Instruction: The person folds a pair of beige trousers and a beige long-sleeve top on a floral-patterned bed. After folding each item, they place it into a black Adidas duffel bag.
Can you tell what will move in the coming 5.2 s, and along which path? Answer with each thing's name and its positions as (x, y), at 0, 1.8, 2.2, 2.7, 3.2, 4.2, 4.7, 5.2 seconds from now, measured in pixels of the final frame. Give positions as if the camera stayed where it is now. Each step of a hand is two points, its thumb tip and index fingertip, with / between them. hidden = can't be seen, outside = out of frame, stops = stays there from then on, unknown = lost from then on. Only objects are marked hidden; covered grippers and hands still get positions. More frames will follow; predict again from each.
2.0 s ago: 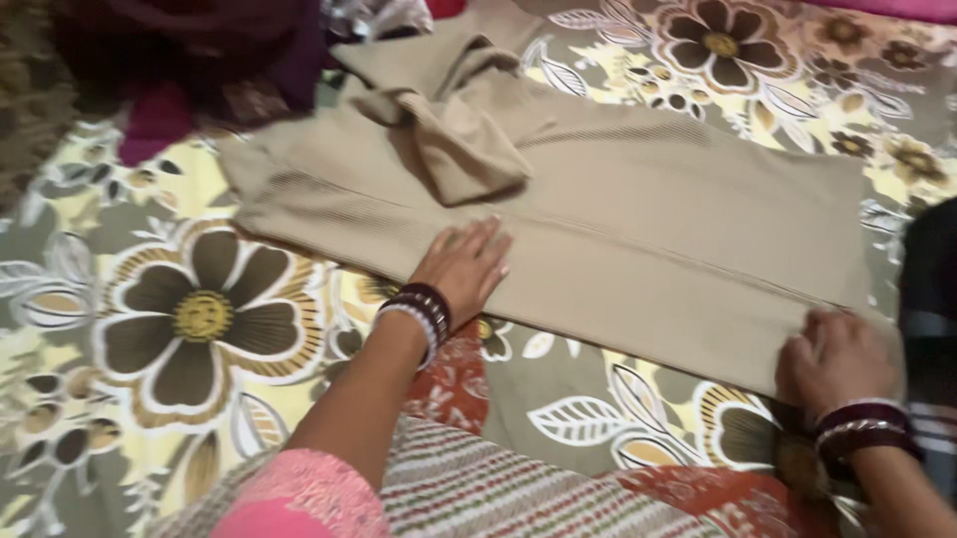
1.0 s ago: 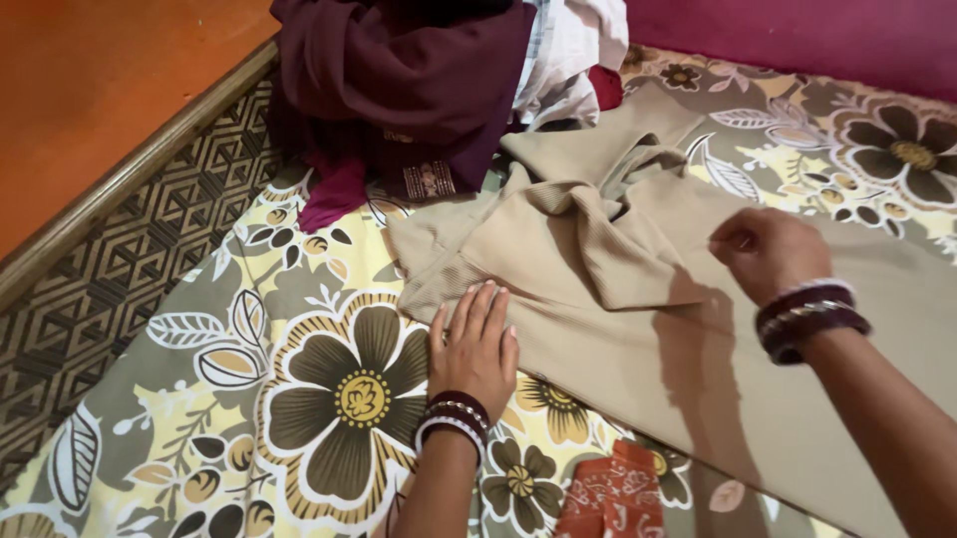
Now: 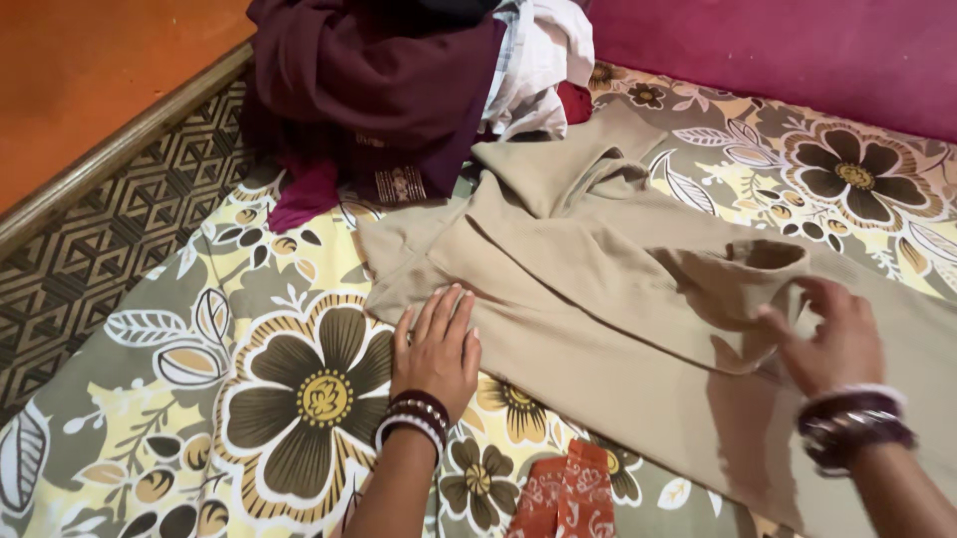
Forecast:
beige long-sleeve top: (673, 314) (706, 356) (685, 335) (698, 360) (681, 331) (588, 410) (586, 417) (619, 425)
left hand: (473, 336)/(467, 295) (682, 397)/(661, 343) (717, 403)/(706, 347) (525, 418)/(558, 365) (431, 333)/(476, 298) (434, 310)/(406, 270) (489, 324)/(496, 300) (591, 433)/(595, 376)
right hand: (765, 319)/(806, 293) outside (817, 437)/(843, 407) (674, 493)/(684, 419) (673, 469)/(657, 377) (591, 408)/(597, 357) (593, 410)/(596, 360) (941, 525)/(928, 481)

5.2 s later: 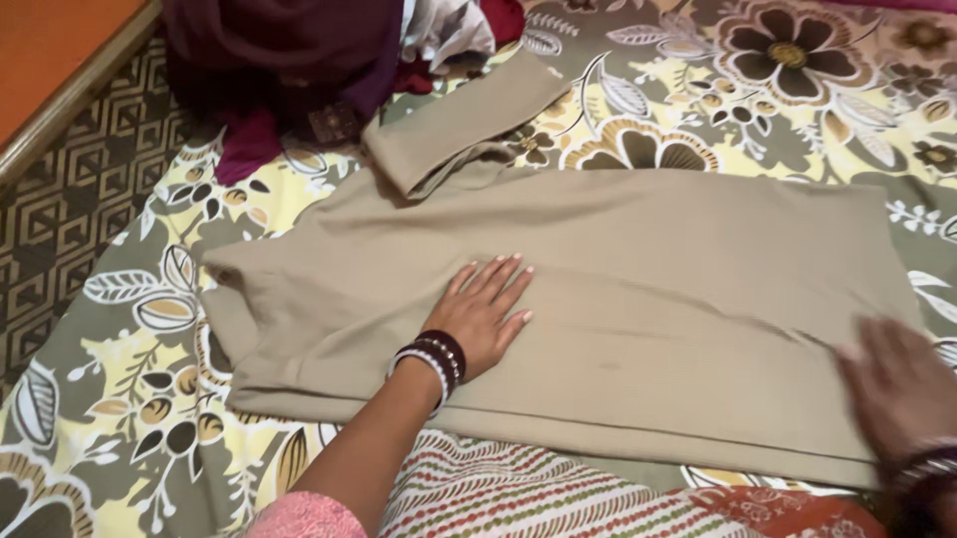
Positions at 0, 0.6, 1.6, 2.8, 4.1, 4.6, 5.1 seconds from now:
beige long-sleeve top: (561, 314) (576, 325) (561, 362) (529, 347) (561, 375) (466, 358) (490, 351)
left hand: (526, 318)/(529, 270) (569, 249)/(570, 211) (557, 291)/(581, 281) (642, 352)/(653, 311) (367, 227)/(372, 221) (255, 512)/(235, 472) (313, 248)/(306, 218)
right hand: (841, 362)/(834, 329) (783, 305)/(773, 268) (903, 332)/(917, 333) (728, 344)/(746, 319) (497, 357)/(516, 299) (514, 356)/(521, 328) (524, 316)/(527, 297)

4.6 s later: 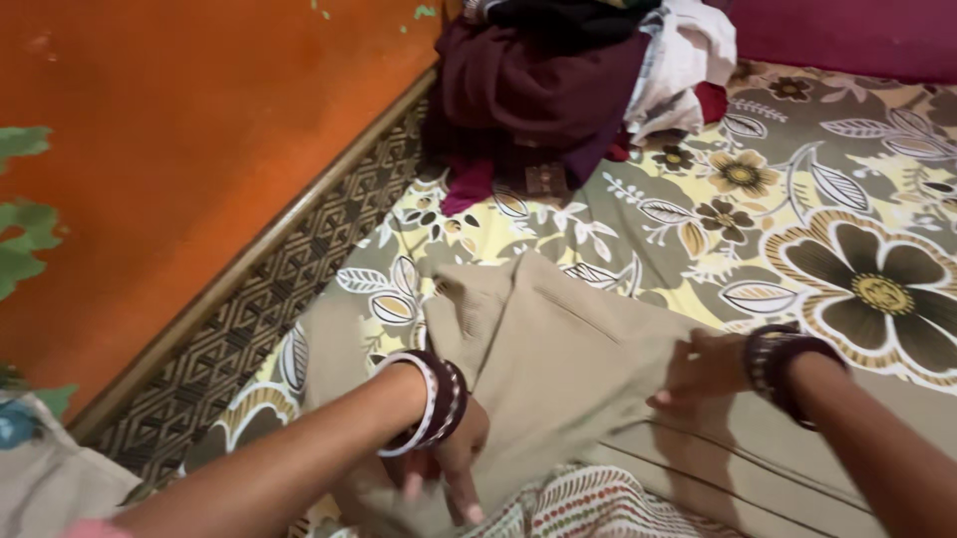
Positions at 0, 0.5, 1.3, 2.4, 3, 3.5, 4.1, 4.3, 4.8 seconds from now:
beige long-sleeve top: (643, 389) (661, 389) (655, 373) (714, 402) (721, 412) (732, 429) (723, 429) (734, 426) (748, 432)
left hand: (471, 468)/(448, 433) (514, 265)/(509, 240) (318, 397)/(247, 387) (561, 319)/(565, 316) (562, 329)/(558, 324) (580, 321)/(558, 313) (590, 313)/(557, 309) (591, 314)/(558, 311) (582, 329)/(555, 313)
right hand: (679, 401)/(683, 377) (700, 363)/(698, 347) (664, 360)/(674, 331) (869, 346)/(756, 347) (941, 456)/(951, 419) outside outside outside (845, 408)/(837, 378)

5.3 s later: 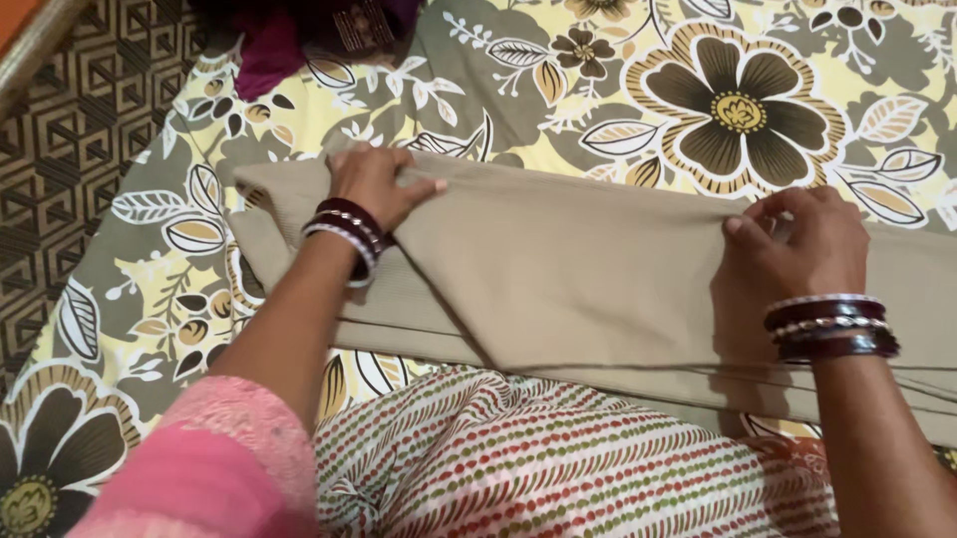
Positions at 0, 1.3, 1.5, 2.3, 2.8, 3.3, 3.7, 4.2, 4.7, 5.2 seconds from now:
beige long-sleeve top: (598, 276) (575, 278) (566, 270) (583, 272) (577, 276) (579, 276) (576, 275) (587, 269) (624, 281) (624, 284)
left hand: (436, 182)/(409, 160) (714, 258)/(707, 198) (663, 248)/(694, 199) (697, 227)/(718, 188) (736, 264)/(730, 204) (740, 267)/(738, 204) (742, 261)/(737, 203) (704, 244)/(720, 194) (564, 205)/(557, 162) (611, 214)/(612, 189)
right hand: (729, 227)/(751, 223) outside (906, 253)/(942, 214) (795, 233)/(807, 183) outside outside outside (721, 231)/(735, 188) (718, 227)/(746, 190) (710, 241)/(735, 195)

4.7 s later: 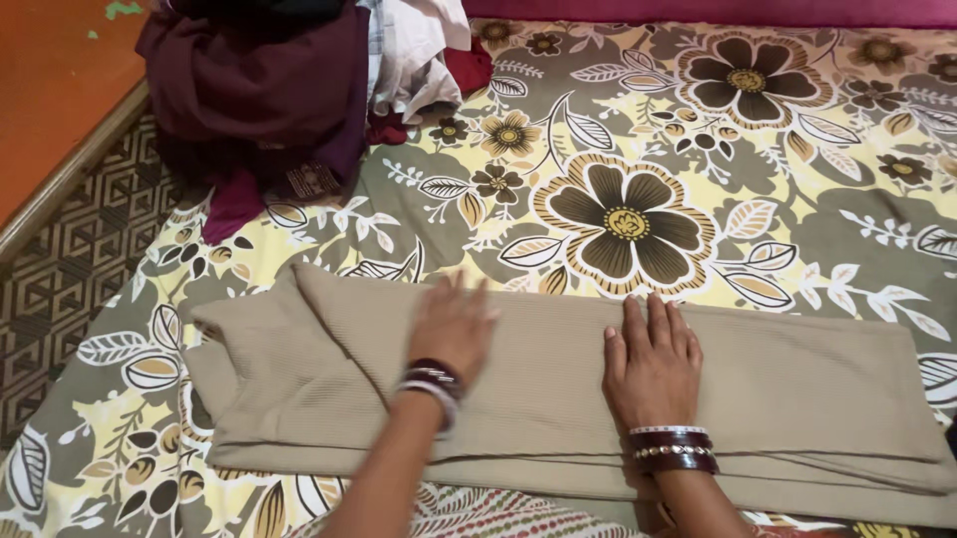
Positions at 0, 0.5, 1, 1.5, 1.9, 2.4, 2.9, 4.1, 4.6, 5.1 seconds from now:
beige long-sleeve top: (546, 389) (548, 391) (491, 375) (493, 365) (471, 373) (435, 359) (474, 354) (507, 389) (515, 401) (517, 380)
left hand: (487, 321)/(478, 284) (526, 328)/(526, 304) (660, 390)/(656, 337) (655, 387)/(653, 335) (609, 323)/(607, 335) (603, 327)/(589, 322) (607, 323)/(596, 315) (392, 356)/(380, 330) (503, 405)/(511, 350) (452, 335)/(448, 295)
right hand: (614, 334)/(633, 300) (616, 344)/(630, 302) (807, 388)/(857, 352) (852, 374)/(859, 359) (633, 380)/(657, 335) (670, 359)/(679, 346) (685, 356)/(714, 330) (649, 374)/(668, 338) (548, 387)/(552, 334) (590, 348)/(614, 308)

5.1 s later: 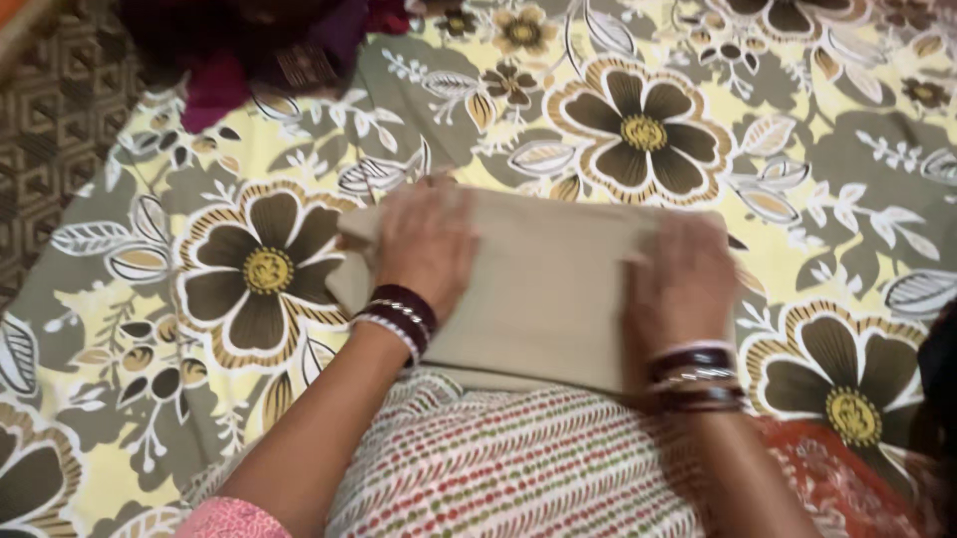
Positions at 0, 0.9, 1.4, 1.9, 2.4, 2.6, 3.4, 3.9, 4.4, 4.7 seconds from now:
beige long-sleeve top: (546, 291) (516, 306) (552, 329) outside (694, 317) (690, 289) (685, 305) (667, 294) stops
left hand: (479, 242)/(473, 200) (700, 271)/(650, 267) (699, 252)/(680, 230) outside (615, 246)/(616, 215) (641, 278)/(641, 227) (795, 411)/(822, 356) (788, 411)/(790, 367) (790, 400)/(805, 355) (769, 338)/(774, 312)
right hand: (626, 260)/(656, 219) (703, 314)/(709, 273) (813, 308)/(765, 254) outside (721, 270)/(728, 234) (695, 293)/(718, 249) (890, 298)/(892, 313) (873, 302)/(880, 235) (883, 314)/(872, 284) outside

